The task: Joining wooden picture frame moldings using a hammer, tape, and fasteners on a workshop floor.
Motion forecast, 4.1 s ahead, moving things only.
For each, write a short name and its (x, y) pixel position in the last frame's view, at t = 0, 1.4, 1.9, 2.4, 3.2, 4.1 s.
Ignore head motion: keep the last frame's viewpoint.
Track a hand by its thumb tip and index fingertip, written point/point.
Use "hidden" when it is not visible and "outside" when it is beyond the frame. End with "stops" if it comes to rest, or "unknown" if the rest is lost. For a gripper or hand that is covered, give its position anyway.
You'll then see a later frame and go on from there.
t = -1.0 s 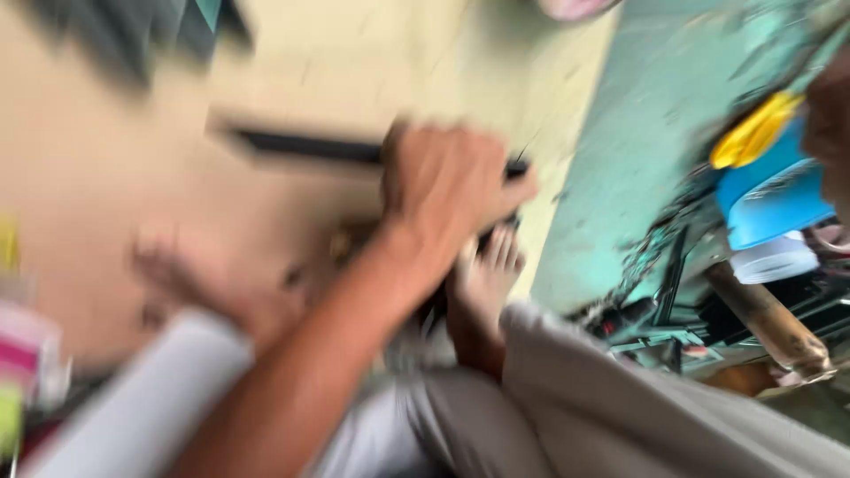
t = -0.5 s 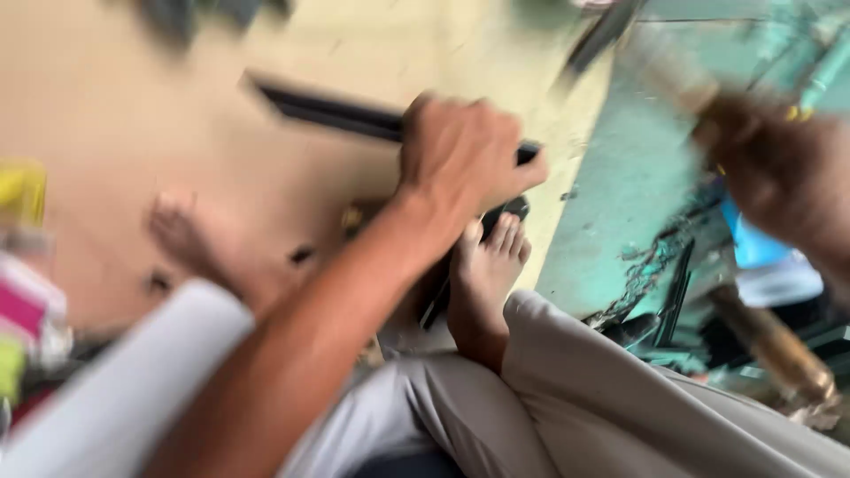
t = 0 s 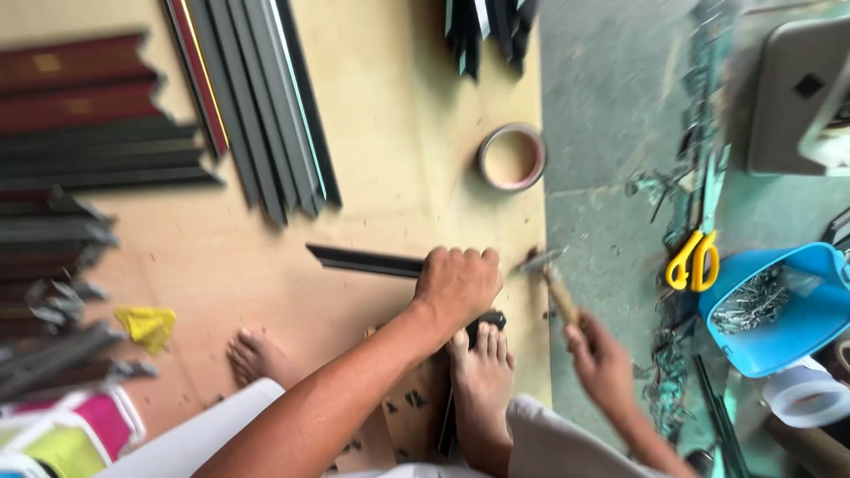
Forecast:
wooden-handled hammer: (563, 300) (577, 336) (577, 336) (577, 336) (577, 336) hidden
black frame molding: (398, 266) outside outside hidden hidden hidden
black frame molding: hidden hidden (303, 68) (393, 56) (436, 55) outside
left hand: (492, 272)/(481, 274) (349, 193)/(299, 175) (311, 184)/(307, 182) (384, 150)/(364, 135) (437, 128)/(419, 136) outside
right hand: (571, 329)/(580, 310) outside (629, 235)/(634, 235) outside (534, 410)/(540, 390) outside

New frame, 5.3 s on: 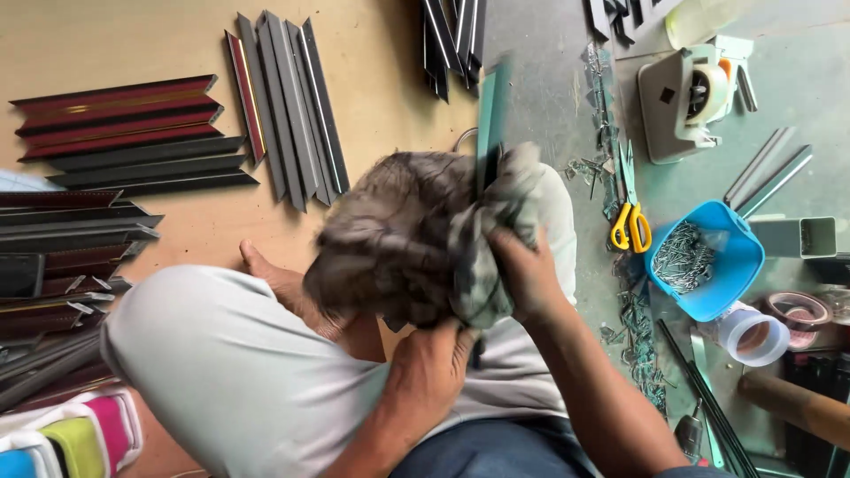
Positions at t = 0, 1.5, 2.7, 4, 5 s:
black frame molding: (489, 179) (547, 107) (468, 123) stops
black frame molding: (325, 106) (322, 108) (346, 107) (499, 259) (410, 232)
dirty gray rag: (425, 239) (550, 200) (446, 218) (488, 227) (512, 284)
left hand: (472, 332)/(465, 334) (353, 176)/(319, 165) (337, 173)/(356, 180) (410, 349)/(392, 318) (212, 161)/(251, 161)
right hand: (496, 226)/(485, 211) (573, 197)/(574, 197) (463, 210)/(439, 198) (489, 252)/(475, 244) (515, 315)/(519, 298)

